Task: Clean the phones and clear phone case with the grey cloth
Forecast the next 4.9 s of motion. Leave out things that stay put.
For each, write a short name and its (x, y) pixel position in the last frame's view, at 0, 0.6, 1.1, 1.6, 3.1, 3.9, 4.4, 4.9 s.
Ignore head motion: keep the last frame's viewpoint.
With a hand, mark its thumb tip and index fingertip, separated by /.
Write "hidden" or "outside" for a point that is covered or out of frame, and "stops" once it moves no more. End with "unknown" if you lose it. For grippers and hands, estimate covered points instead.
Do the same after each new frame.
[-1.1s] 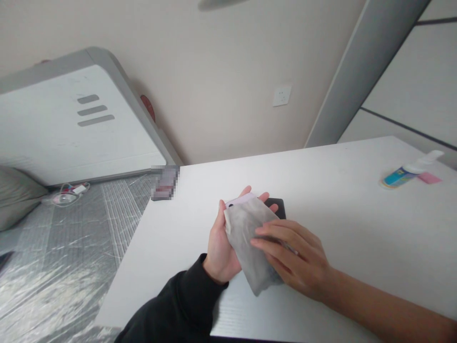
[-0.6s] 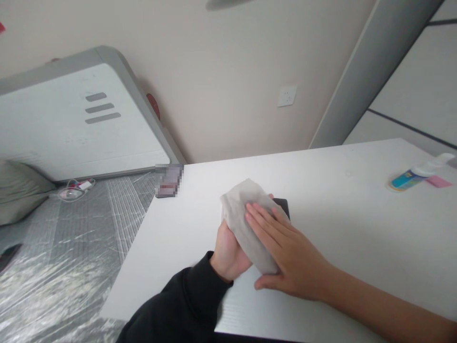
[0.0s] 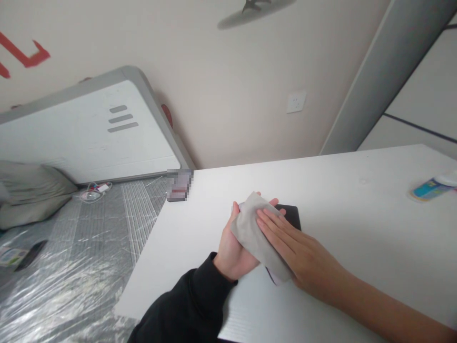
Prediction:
grey cloth: (257, 236) (298, 251) (286, 261) (262, 236) (244, 221) (255, 237) (248, 221) (242, 206)
smartphone with black screen and pale back: (261, 244) (279, 209) (276, 222) (260, 211) (278, 216) (290, 209) (281, 220) (282, 227)
left hand: (235, 200)/(260, 193) (260, 208)/(264, 199) (284, 253)/(283, 244) (255, 211)/(255, 213) (246, 219)/(250, 209) (243, 207)/(264, 211) unknown
right hand: (279, 246)/(261, 223) (293, 210)/(279, 210) (293, 227)/(267, 221) (282, 223)/(270, 224) (292, 210)/(294, 215) (300, 198)/(300, 195) (296, 209)/(298, 207) (289, 221)/(283, 217)

